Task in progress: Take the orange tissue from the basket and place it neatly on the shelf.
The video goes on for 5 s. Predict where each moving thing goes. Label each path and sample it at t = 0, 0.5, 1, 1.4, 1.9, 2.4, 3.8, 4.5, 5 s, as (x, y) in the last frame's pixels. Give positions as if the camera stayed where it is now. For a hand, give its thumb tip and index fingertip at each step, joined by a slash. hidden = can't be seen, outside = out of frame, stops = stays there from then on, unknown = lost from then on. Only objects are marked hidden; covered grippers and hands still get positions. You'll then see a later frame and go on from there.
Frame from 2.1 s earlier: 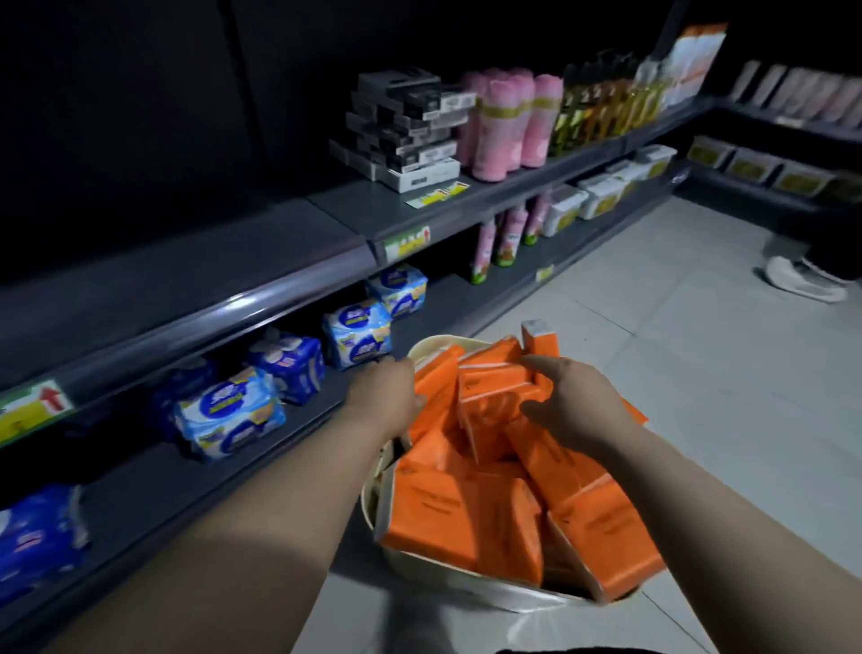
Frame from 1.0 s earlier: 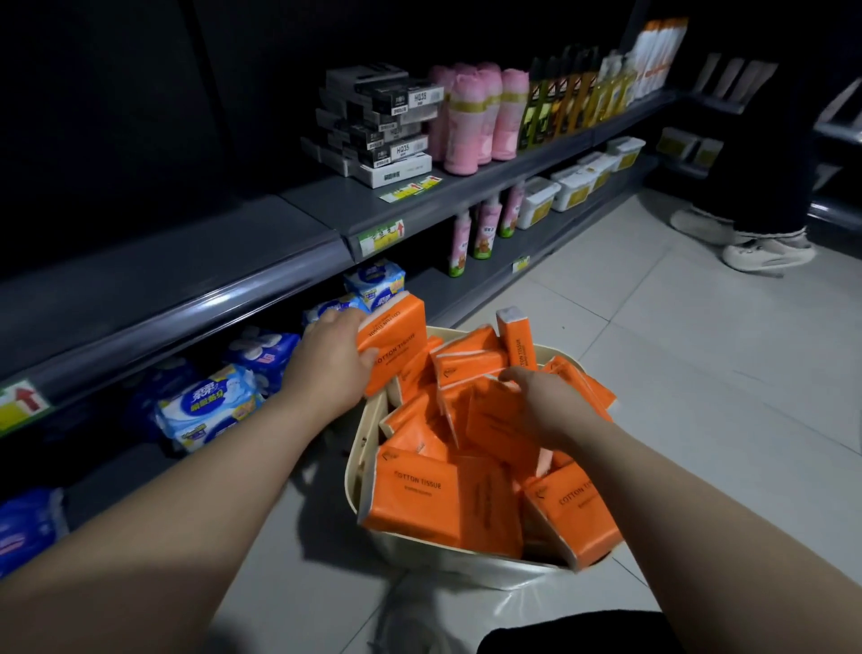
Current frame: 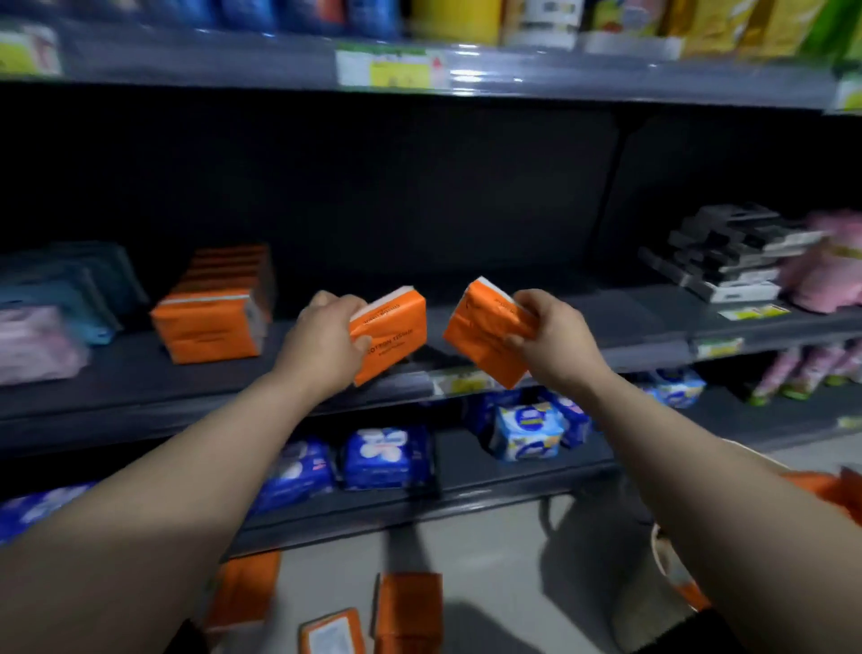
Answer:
orange tissue pack: (388, 332) (223, 339) (229, 340) (216, 326) stops
orange tissue pack: (490, 332) (343, 315) (321, 316) (264, 336) (196, 352) (193, 355) (223, 359) stops
orange tissue pack: (729, 592) (729, 592) (729, 592) (729, 592) (729, 592) (729, 592) (729, 592) (735, 603) (740, 529)
orange tissue pack: (800, 549) (800, 549) (800, 549) (800, 549) (800, 549) (800, 549) (800, 549) (820, 559) (800, 556)
left hand: (367, 339)/(367, 310) (188, 339)/(193, 306) (182, 333)/(183, 307) (144, 332)/(147, 306) (95, 352)/(89, 327) (109, 356)/(104, 330) (562, 372)/(557, 351) (734, 564)/(695, 530) (742, 528)/(718, 478)
right hand: (508, 337)/(508, 311) (361, 311)/(356, 289) (338, 312)/(332, 289) (282, 336)/(262, 312) (211, 348)/(196, 316) (218, 340)/(199, 318) (697, 415)/(695, 374) outside outside/(839, 513)

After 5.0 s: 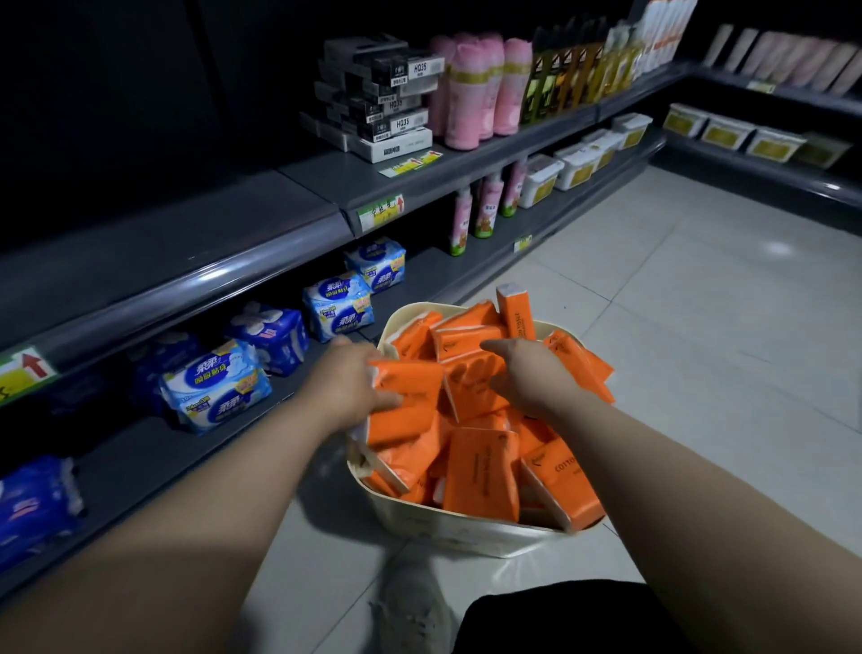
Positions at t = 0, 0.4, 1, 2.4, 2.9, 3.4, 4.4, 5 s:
orange tissue pack: (401, 401) (365, 340) (276, 326) outside outside outside stops
orange tissue pack: (474, 384) (465, 384) (400, 335) outside outside outside outside outside
left hand: (404, 398)/(384, 356) (363, 344)/(342, 308) (282, 322)/(258, 290) outside unknown
right hand: (497, 375)/(481, 339) (469, 373)/(457, 346) (409, 336)/(417, 311) outside outside outside outside (203, 283)/(192, 224)

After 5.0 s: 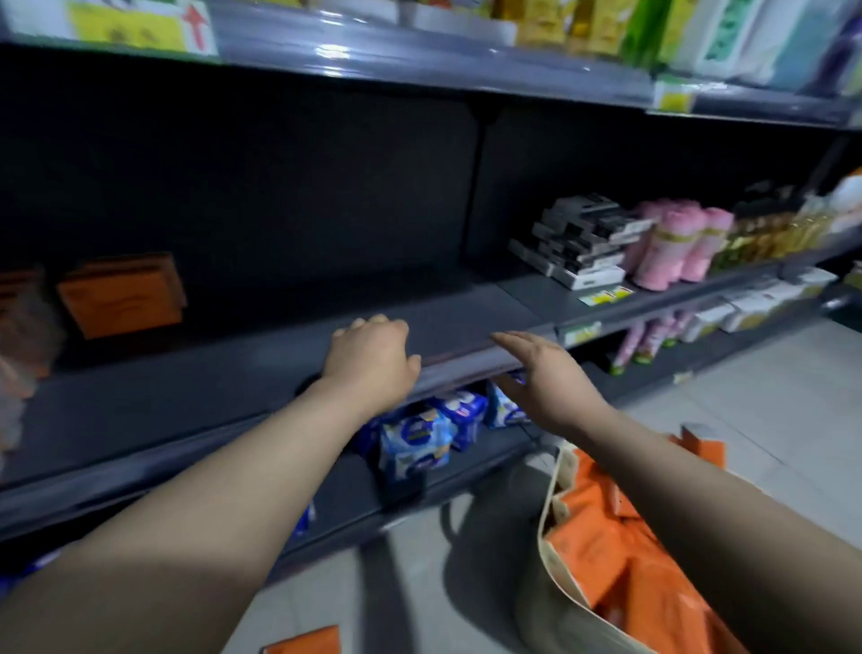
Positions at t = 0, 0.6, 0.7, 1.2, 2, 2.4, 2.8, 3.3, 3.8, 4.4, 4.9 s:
orange tissue pack: (587, 550) (587, 550) (593, 553) (598, 552) (624, 505) (562, 466) (403, 405) (132, 346) (120, 319) (128, 313) (127, 314)
orange tissue pack: outside outside outside outside outside (682, 511) (560, 400) (305, 331) (248, 299) (230, 291) (205, 298)
left hand: (418, 350)/(400, 328) (582, 504)/(562, 487) (584, 526)/(566, 505) (603, 550)/(579, 502) (624, 508)/(603, 469) (562, 453)/(535, 428) (388, 395)/(367, 371) (111, 339)/(86, 318) (93, 305)/(93, 272) (120, 313)/(102, 248) (112, 314)/(105, 259)
right hand: (498, 379)/(494, 334) (682, 496)/(679, 447) (686, 508)/(682, 460) (731, 539)/(716, 500) (765, 641)/(789, 595) (702, 517)/(722, 462) (575, 411)/(604, 373) (304, 334)/(328, 288) (245, 298)/(267, 264) (232, 292)/(252, 258) (211, 299)/(224, 259)

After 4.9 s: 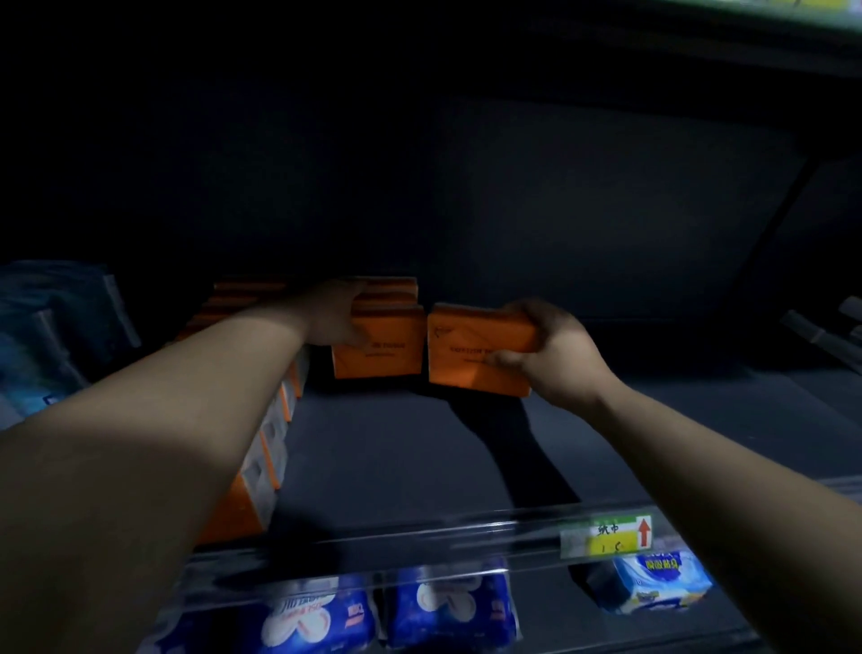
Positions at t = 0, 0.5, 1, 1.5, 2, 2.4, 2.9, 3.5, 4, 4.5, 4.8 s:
orange tissue pack: (379, 342) (373, 316) stops
orange tissue pack: (481, 349) (391, 363) (374, 363) (382, 345) stops
orange tissue pack: outside outside outside outside outside outside outside outside outside outside (745, 533)
left hand: (369, 343)/(368, 281) (318, 303)/(312, 290) (328, 318)/(320, 305) (425, 382)/(410, 351) outside/(809, 502) outside outside outside outside outside (776, 543)/(753, 515)
right hand: (485, 351)/(501, 304) (417, 362)/(422, 319) (398, 366)/(423, 328) (511, 403)/(520, 344) outside outside outside outside outside outside outside

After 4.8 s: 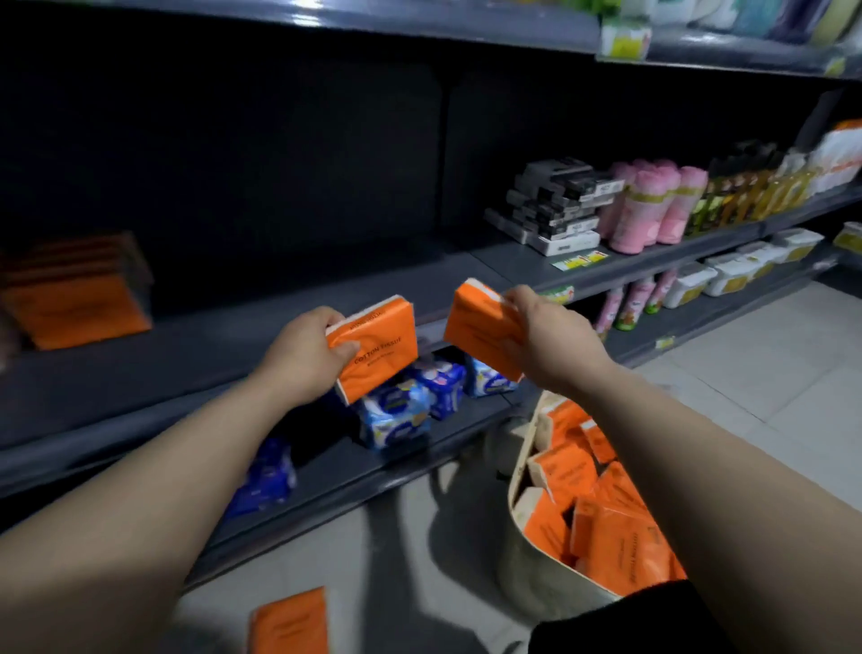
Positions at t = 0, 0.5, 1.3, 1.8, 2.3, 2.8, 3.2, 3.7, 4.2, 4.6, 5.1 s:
orange tissue pack: (373, 348) (123, 329) (98, 320) (78, 297) stops
orange tissue pack: (488, 328) (266, 289) (198, 291) (96, 322) (62, 341) (75, 328) stops
orange tissue pack: (636, 417) (636, 417) (636, 417) (636, 417) (636, 417) (636, 417) (636, 417) (636, 417) (636, 417) (630, 426) (615, 400)
left hand: (356, 340)/(349, 329) (81, 317)/(77, 295) (21, 310)/(37, 303) outside outside outside (184, 310)/(176, 292) (444, 346)/(438, 327) (598, 411)/(587, 391) (621, 440)/(613, 410) (599, 396)/(588, 386)
right hand: (491, 334)/(507, 303) (290, 296)/(284, 263) (218, 293)/(205, 255) (120, 317)/(85, 284) (90, 323)/(61, 291) (95, 310)/(97, 271) (276, 316)/(268, 267) (553, 377)/(555, 328) (713, 447)/(713, 404) (738, 448)/(733, 410) (725, 446)/(722, 416)

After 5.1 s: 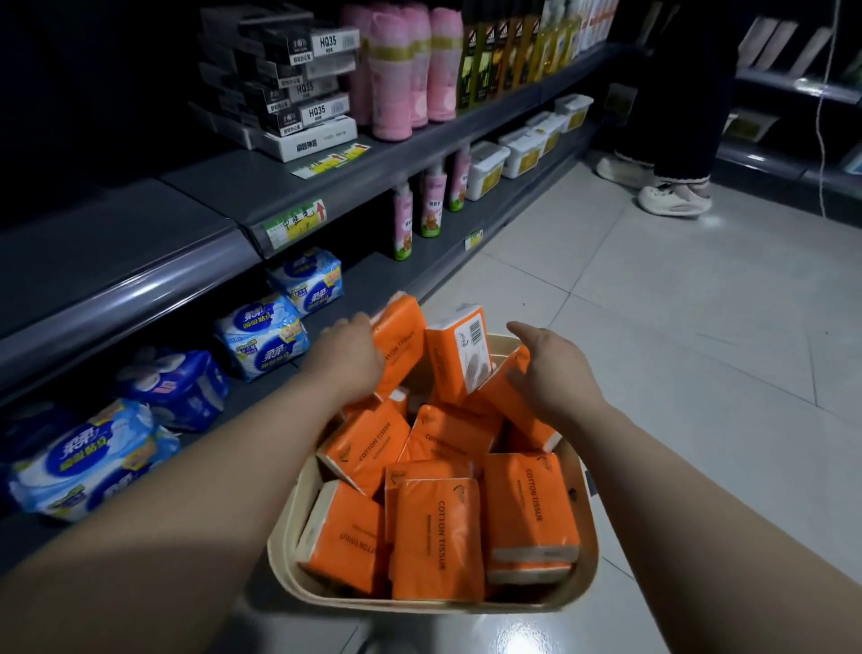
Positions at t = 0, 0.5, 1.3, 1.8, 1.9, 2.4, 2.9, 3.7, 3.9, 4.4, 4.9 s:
orange tissue pack: (393, 344) (354, 326) (297, 326) (265, 382) (265, 385) (168, 392) outside hidden hidden hidden hidden
orange tissue pack: (458, 353) (458, 353) (385, 387) (360, 458) (358, 458) (277, 429) outside hidden hidden hidden hidden
left hand: (375, 344)/(364, 332) (329, 324)/(318, 308) (275, 326)/(266, 305) (244, 381)/(231, 361) (242, 384)/(229, 364) (153, 384)/(147, 365) outside unknown
right hand: (515, 362)/(508, 326) (510, 362)/(515, 317) (413, 395)/(420, 360) (392, 429)/(416, 405) (383, 445)/(410, 414) (336, 385)/(358, 361) outside outside outside unknown

